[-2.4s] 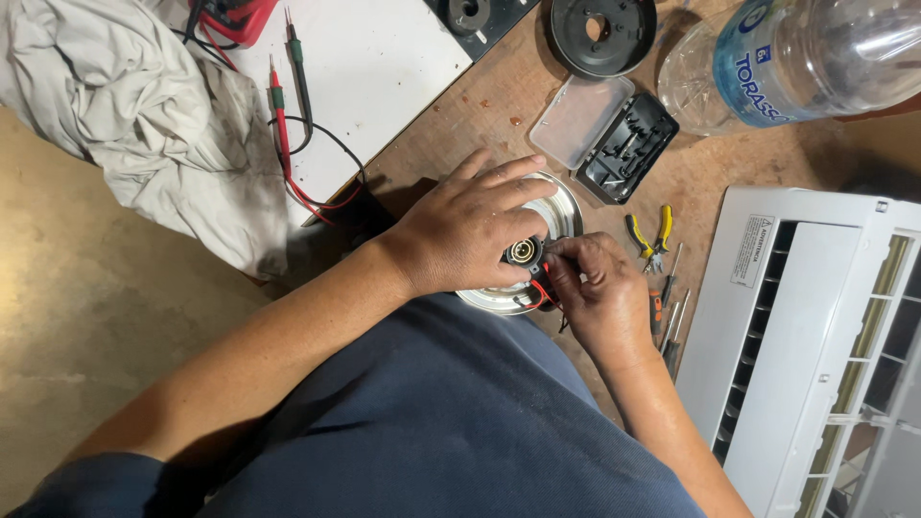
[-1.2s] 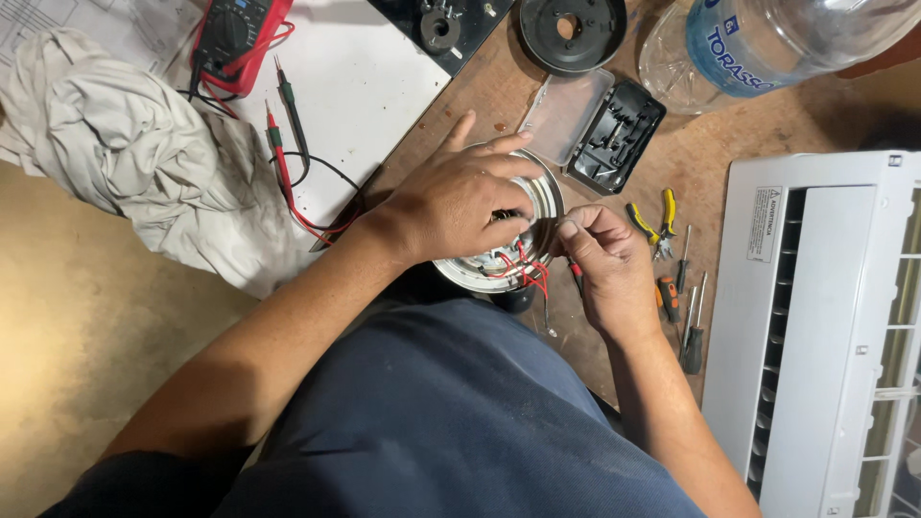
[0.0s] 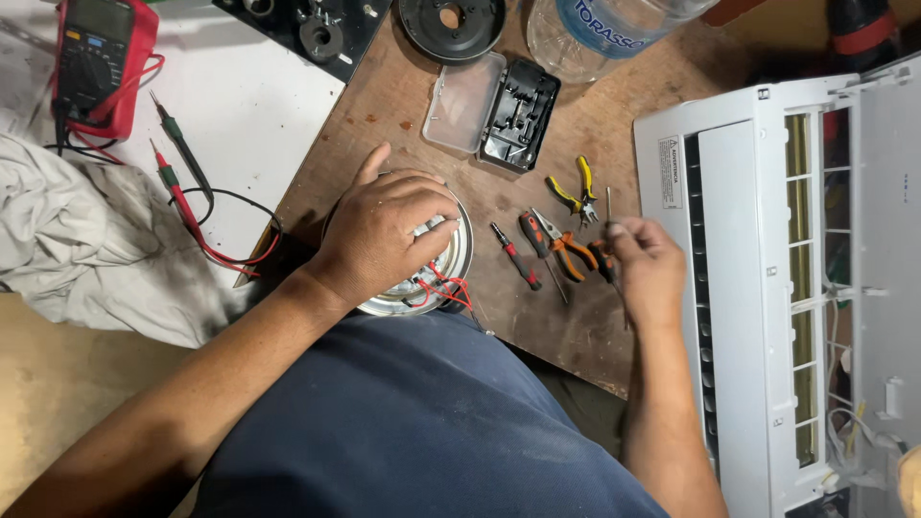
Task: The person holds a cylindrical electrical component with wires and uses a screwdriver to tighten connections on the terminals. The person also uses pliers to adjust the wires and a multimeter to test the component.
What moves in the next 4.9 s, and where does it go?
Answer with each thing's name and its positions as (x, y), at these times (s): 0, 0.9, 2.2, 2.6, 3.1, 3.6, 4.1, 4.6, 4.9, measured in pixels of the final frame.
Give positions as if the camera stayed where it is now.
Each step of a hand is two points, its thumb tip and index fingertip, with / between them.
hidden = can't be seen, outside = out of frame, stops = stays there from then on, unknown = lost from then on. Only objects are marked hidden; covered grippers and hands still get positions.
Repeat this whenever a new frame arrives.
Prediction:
long metal tweezers: (620, 271) (620, 271) (606, 225) (561, 219) (565, 223) (563, 223) (574, 254) (523, 271) (518, 267)
left hand: (452, 221)/(450, 220) (446, 214)/(443, 216) (463, 215)/(465, 212) (470, 219)/(465, 214) (471, 216)/(466, 209) (473, 216)/(468, 211) (453, 205)/(464, 196) stops
right hand: (610, 229)/(607, 230) (569, 291)/(571, 292) (631, 223)/(616, 229) (588, 218)/(574, 219) (590, 220)/(576, 218) (586, 223)/(569, 224) (583, 252)/(572, 254) (508, 271)/(507, 267) (501, 266)/(499, 264)

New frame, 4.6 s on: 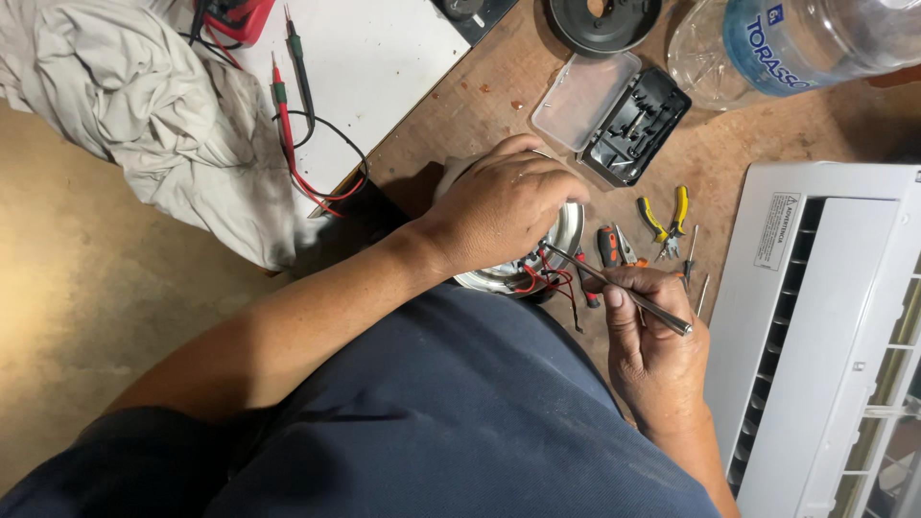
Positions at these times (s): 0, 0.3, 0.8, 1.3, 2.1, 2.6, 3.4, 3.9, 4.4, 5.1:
long metal tweezers: (619, 289) (615, 284) (615, 281) (610, 278) (698, 278) (680, 306) (683, 293) stops
red and black screwdriver: (587, 281) (587, 281) (587, 281) (587, 281) (587, 281) (587, 281) (635, 293) (587, 296) (572, 276) (561, 254)
left hand: (564, 198)/(583, 193) (567, 199)/(582, 197) (569, 196)/(581, 195) (567, 203)/(582, 201) (540, 202)/(559, 197) (546, 204)/(555, 193) (521, 238)/(533, 228) (522, 241)/(530, 233) (529, 243)/(534, 235) (523, 251)/(536, 235)
right hand: (609, 285)/(607, 281) (605, 278)/(601, 275) (602, 276)/(602, 270) (570, 261)/(575, 250) (662, 282)/(669, 299) (649, 307)/(666, 321) (656, 333)/(684, 329) (606, 339)/(622, 325) (566, 325)/(575, 311) (571, 301)/(580, 254)

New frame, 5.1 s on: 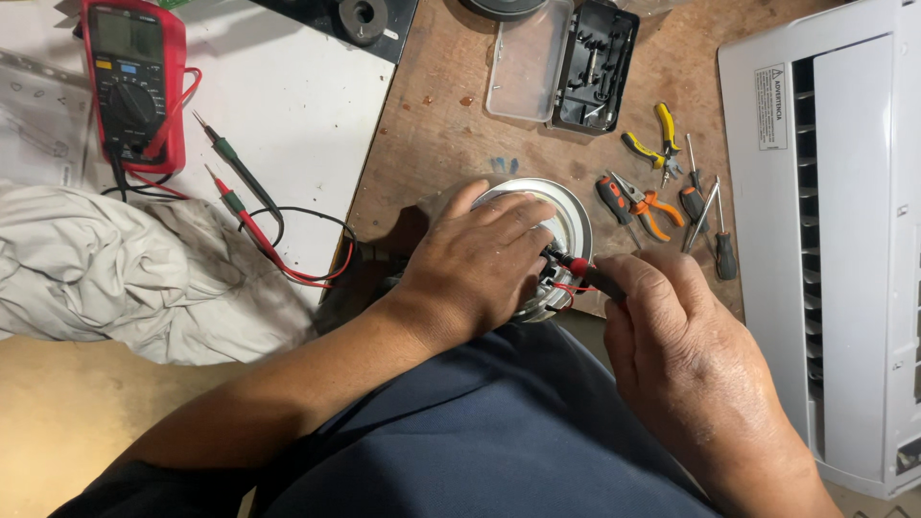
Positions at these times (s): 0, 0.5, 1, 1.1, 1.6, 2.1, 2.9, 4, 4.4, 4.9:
red and black screwdriver: (596, 278) (604, 269) (610, 269) (602, 267) (605, 270) (617, 272) (617, 278) (603, 274) (599, 271) (611, 277)
left hand: (543, 264)/(548, 242) (547, 256)/(549, 239) (546, 259)/(553, 237) (544, 260)/(552, 239) (545, 256)/(553, 234) (573, 289)/(594, 248) (575, 258)/(581, 254) stops
right hand: (618, 306)/(608, 258) (611, 292)/(628, 265) (605, 290)/(637, 251) (619, 296)/(598, 249) (611, 276)/(638, 262) (596, 284)/(658, 285) (589, 287)/(674, 309) (602, 317)/(613, 268) (611, 291)/(623, 287) (574, 290)/(670, 305)

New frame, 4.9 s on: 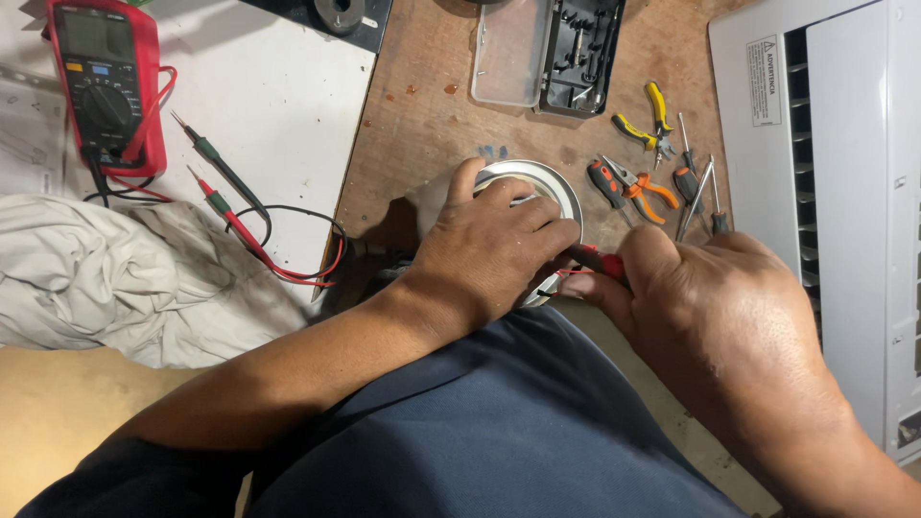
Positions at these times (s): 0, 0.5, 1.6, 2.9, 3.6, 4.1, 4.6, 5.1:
red and black screwdriver: (599, 262) (582, 254) (581, 255) (592, 252) (585, 245) (592, 254) (585, 255) (609, 266)
left hand: (563, 246)/(563, 240) (568, 250)/(569, 240) (563, 247)/(569, 238) (539, 252)/(576, 194) (528, 254)/(563, 197) (522, 263)/(561, 202) (565, 267)/(562, 203) (540, 270)/(558, 206)
right hand: (563, 277)/(660, 288) (599, 273)/(603, 262) (607, 264)/(606, 269) (601, 273)/(641, 280) (595, 247)/(619, 250) (573, 285)/(610, 242) (612, 289)/(592, 258) (604, 297)/(629, 276)

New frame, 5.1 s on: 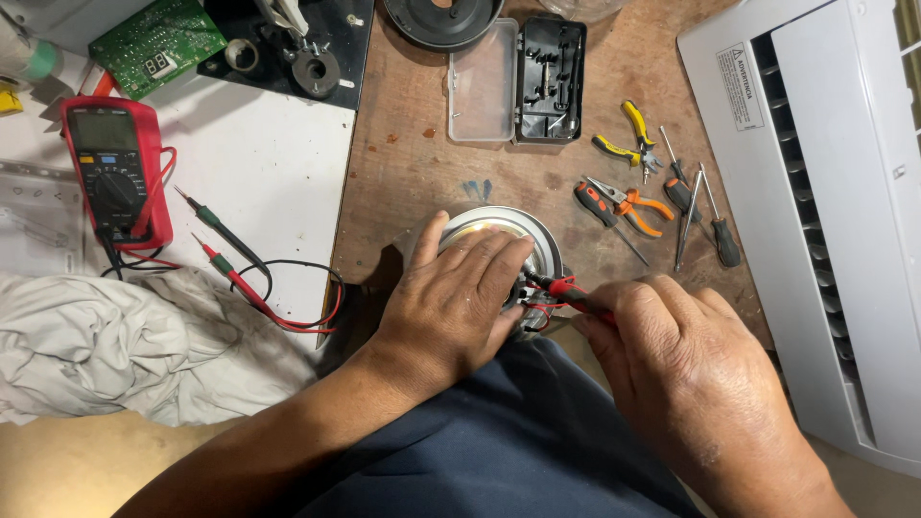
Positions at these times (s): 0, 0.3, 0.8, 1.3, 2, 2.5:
red and black screwdriver: (580, 299) (558, 295) (555, 291) (549, 288) (558, 288) (569, 294)
right hand: (579, 330)/(601, 308) (561, 334)/(569, 299) (595, 342)/(555, 305) (590, 335)/(555, 304) (565, 319)/(599, 310) (570, 322)/(620, 316)

